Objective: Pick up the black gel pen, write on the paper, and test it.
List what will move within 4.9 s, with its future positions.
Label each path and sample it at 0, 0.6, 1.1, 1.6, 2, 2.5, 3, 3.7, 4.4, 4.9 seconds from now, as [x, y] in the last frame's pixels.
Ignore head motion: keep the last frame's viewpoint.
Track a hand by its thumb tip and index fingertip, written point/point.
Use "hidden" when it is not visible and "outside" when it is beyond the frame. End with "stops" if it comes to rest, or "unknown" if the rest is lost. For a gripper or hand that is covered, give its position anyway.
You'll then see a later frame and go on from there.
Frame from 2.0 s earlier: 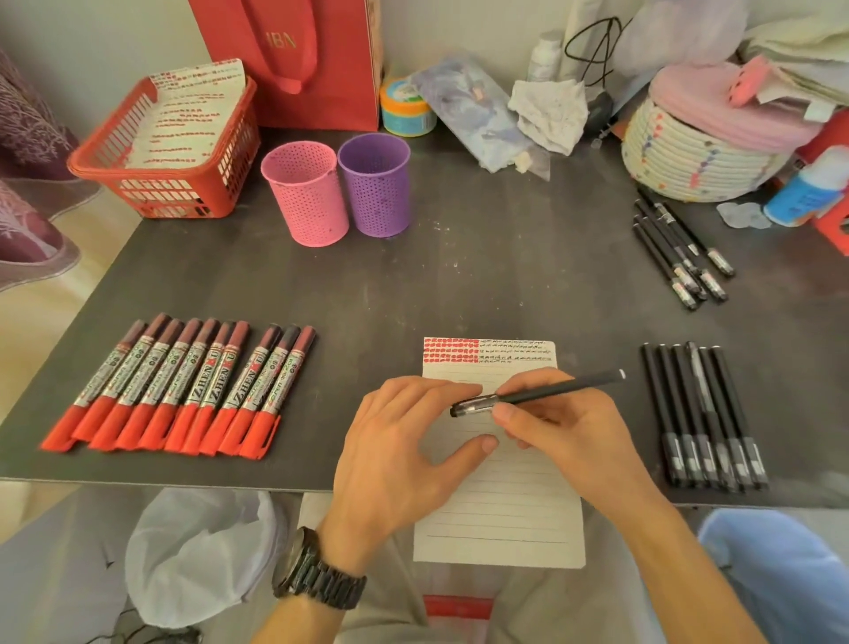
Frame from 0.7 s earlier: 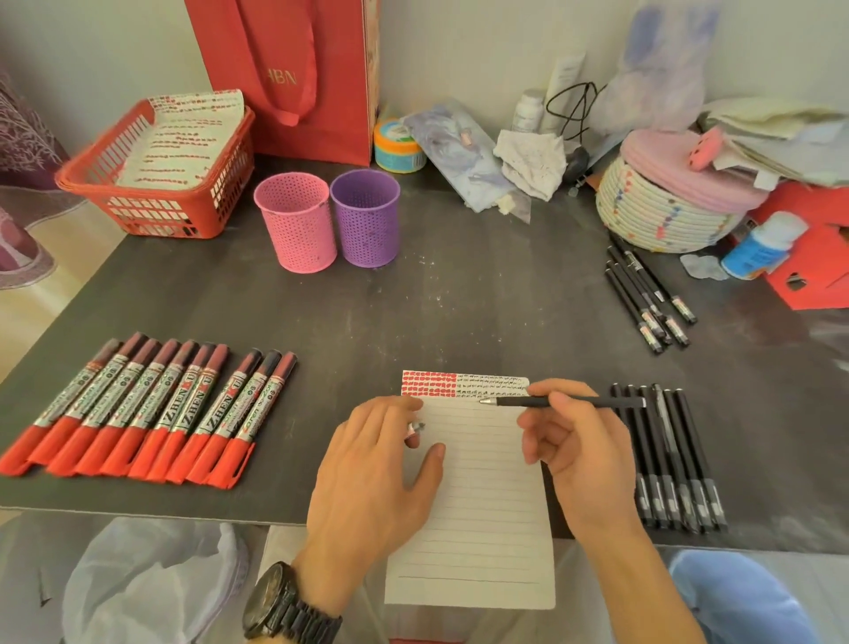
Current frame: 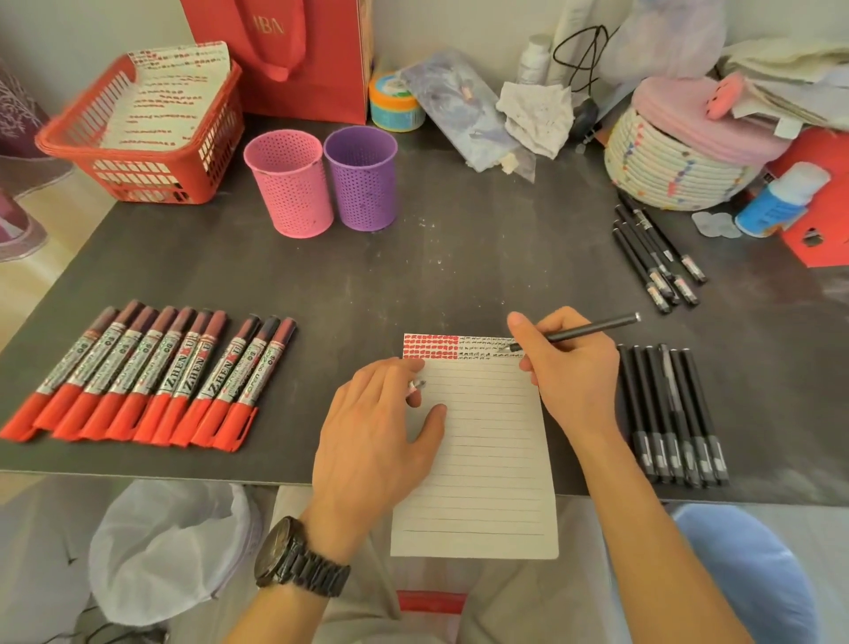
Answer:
black gel pen: [570, 333] [561, 337] [558, 336] [561, 336] [585, 329] [576, 334] [565, 331] [547, 324] [518, 323] [511, 324]
clear pen cap: [417, 385] [416, 386] [416, 386] [417, 386] [391, 375] [426, 289] [440, 303] [457, 310] stops
left hand: [440, 409]/[415, 405] [439, 409]/[417, 405] [438, 408]/[418, 397] [439, 409]/[417, 403] [436, 392]/[422, 374] [438, 289]/[453, 277] [445, 307]/[462, 282] [456, 316]/[470, 294] [456, 319]/[469, 295] [443, 316]/[458, 283]
right hand: [517, 311]/[528, 340] [509, 322]/[518, 347] [511, 324]/[519, 349] [512, 323]/[520, 348] [532, 302]/[537, 336] [560, 316]/[554, 322] [562, 322]/[542, 319] [554, 315]/[546, 321] [538, 317]/[534, 322] [522, 324]/[517, 322]

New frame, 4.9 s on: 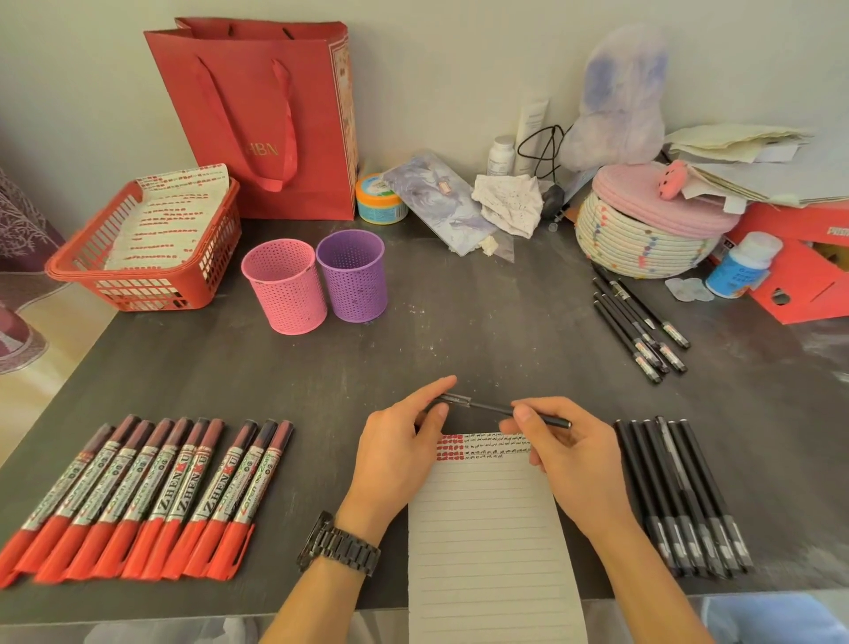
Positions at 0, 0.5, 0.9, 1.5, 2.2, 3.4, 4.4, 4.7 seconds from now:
black gel pen: [507, 410] [506, 407] [662, 374] [745, 482] [737, 495] stops
black gel pen: [630, 332] [630, 332] [630, 332] [630, 332] [630, 332] [640, 327] [454, 394] [496, 434]
clear pen cap: [455, 400] [457, 395] [591, 375] [763, 536] [759, 549] stops
clear pen cap: [651, 357] [651, 357] [651, 357] [651, 357] [651, 357] [669, 354] [485, 426] [487, 430]
left hand: [440, 406]/[451, 372] [439, 405]/[454, 366] [449, 420]/[462, 389] [454, 434]/[479, 431] [454, 430]/[478, 431] [464, 421]/[475, 415] [469, 412]/[471, 413] [461, 415]/[468, 414]
right hand: [518, 410]/[513, 408] [512, 407]/[509, 403] [703, 360]/[676, 366] [701, 421]/[715, 425] [707, 444]/[698, 417] [645, 347]/[655, 341] [490, 448]/[482, 440] [489, 448]/[481, 443]

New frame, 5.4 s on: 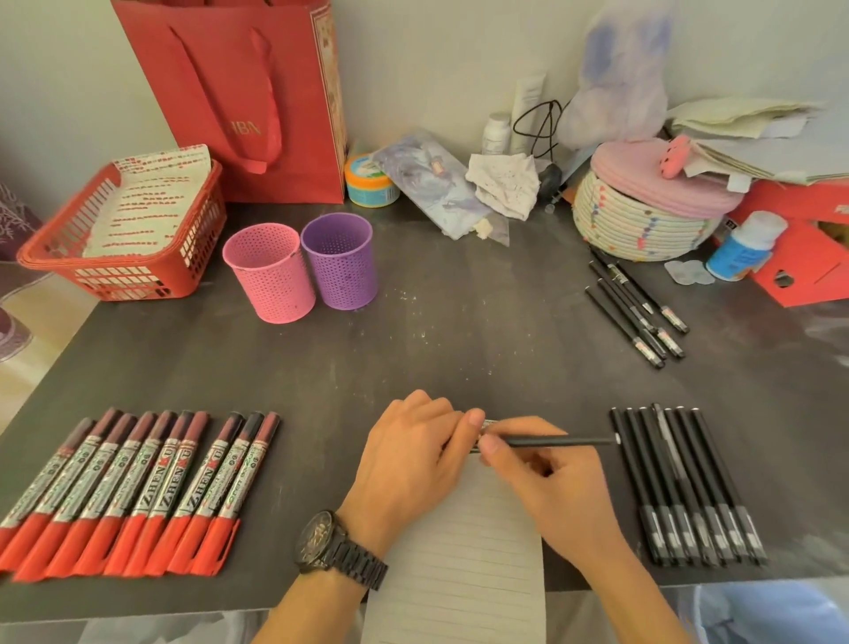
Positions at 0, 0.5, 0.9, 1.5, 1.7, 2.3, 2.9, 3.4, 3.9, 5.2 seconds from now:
black gel pen: [544, 441] [543, 433] [574, 428] [590, 427] [580, 413] [575, 413] [558, 407] [555, 408] [557, 408] [588, 417]
clear pen cap: [481, 430] [484, 438] [393, 385] [442, 434] [441, 433] [438, 437] [438, 436] [437, 436] [438, 435] [448, 433]
left hand: [473, 406]/[452, 447] [465, 401]/[454, 437] [368, 368]/[384, 418] [485, 485]/[456, 430] [483, 485]/[454, 431] [482, 487]/[450, 433] [482, 484]/[448, 432] [480, 483]/[446, 432] [480, 481]/[446, 432] [447, 442]/[453, 433]
right hand: [483, 438]/[479, 434] [498, 427]/[496, 439] [550, 412]/[540, 440] [533, 403]/[530, 423] [525, 389]/[516, 404] [518, 399]/[531, 433] [509, 396]/[519, 429] [507, 398]/[518, 430] [509, 397]/[519, 430] [551, 401]/[545, 409]

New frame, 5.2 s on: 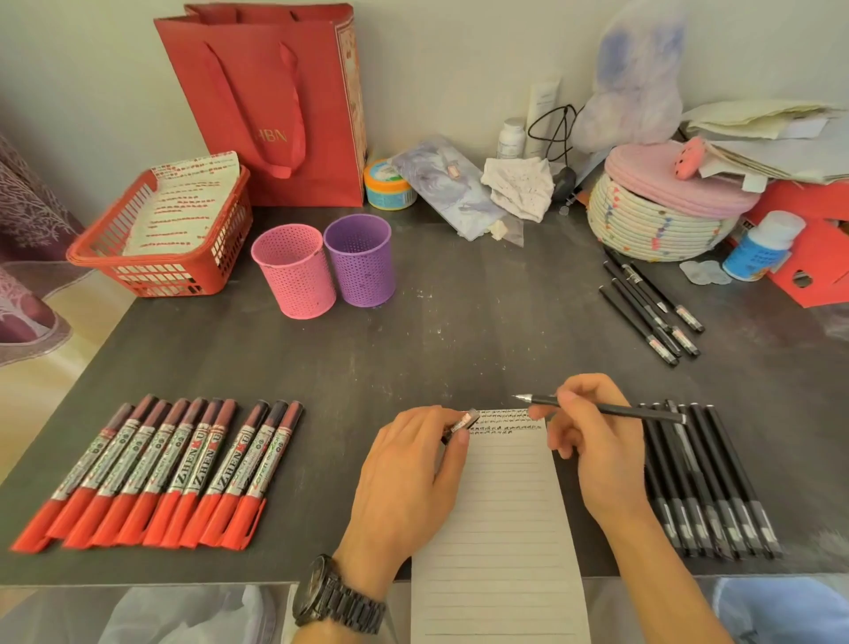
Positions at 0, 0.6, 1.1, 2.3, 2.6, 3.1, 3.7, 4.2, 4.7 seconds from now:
black gel pen: [600, 408] [572, 412] [559, 418] [529, 418] [534, 414] [798, 431] [782, 493] [772, 495] [752, 482]
clear pen cap: [463, 422] [465, 427] [469, 433] [480, 441] [486, 439] [743, 468] [805, 545] [795, 548] [773, 527]
left hand: [462, 430]/[467, 423] [470, 435]/[469, 424] [474, 443]/[469, 426] [473, 453]/[471, 424] [484, 452]/[475, 405] [476, 445]/[475, 427] [488, 467]/[478, 410] [488, 462]/[476, 407] [477, 447]/[461, 403]
right hand: [563, 392]/[557, 400] [557, 405]/[546, 407] [540, 414]/[535, 418] [513, 416]/[511, 418] [508, 415]/[510, 413] [760, 405]/[747, 436] [744, 460]/[758, 446] [740, 463]/[748, 454] [656, 350]/[656, 333]

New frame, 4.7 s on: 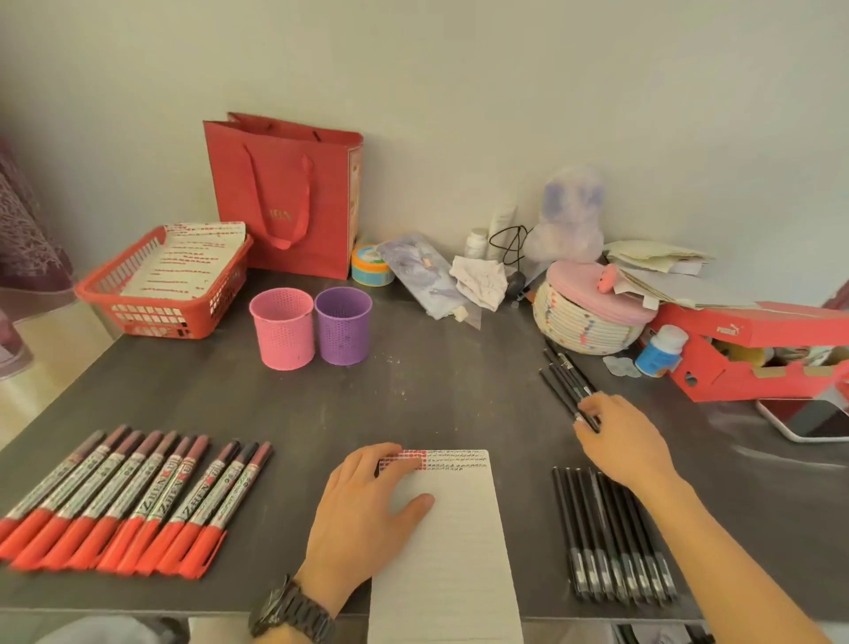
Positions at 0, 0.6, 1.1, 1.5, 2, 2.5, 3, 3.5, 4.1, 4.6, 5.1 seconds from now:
black gel pen: [562, 400] [551, 385] [472, 486] [468, 491] [466, 491] [526, 475] [519, 452] stops
clear pen cap: hidden hidden [429, 490] [423, 498] [415, 512] [402, 479] stops
left hand: [428, 493]/[417, 456] [421, 489]/[416, 456] [432, 493]/[428, 479] [432, 492]/[412, 506] [446, 496]/[384, 526] [421, 495]/[412, 471] [416, 503]/[399, 494] stops
right hand: [579, 423]/[580, 410] [553, 392]/[552, 383] [453, 487]/[455, 481] [451, 485]/[444, 488] [460, 480]/[451, 487] [509, 451]/[506, 472] [479, 431]/[491, 460] [479, 442]/[488, 464] stops

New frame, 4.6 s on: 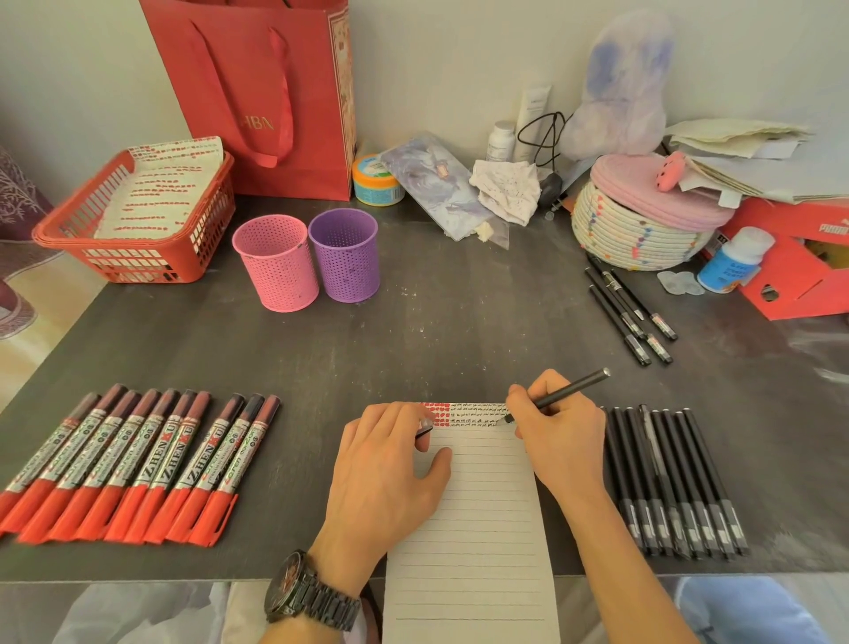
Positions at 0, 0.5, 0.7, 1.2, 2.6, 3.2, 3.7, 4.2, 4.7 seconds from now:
black gel pen: [554, 397] [556, 395] [567, 395] [554, 441] [531, 436] [520, 438] [521, 435] [582, 434] [767, 472]
clear pen cap: [424, 429] [423, 428] [424, 427] [429, 420] [461, 440] [474, 438] [471, 438] [516, 420] [783, 530]
left hand: [445, 452]/[420, 451] [445, 452]/[420, 451] [445, 452]/[420, 449] [427, 423]/[434, 437] [451, 448]/[468, 411] [454, 447]/[462, 420] [454, 447]/[467, 419] [435, 450]/[445, 414] [437, 450]/[440, 419]
right hand: [512, 386]/[524, 410] [515, 385]/[527, 409] [523, 381]/[536, 409] [523, 415]/[509, 421] [528, 420]/[503, 427] [513, 423]/[496, 427] [494, 428]/[488, 431] [546, 434]/[539, 422] [735, 461]/[759, 467]

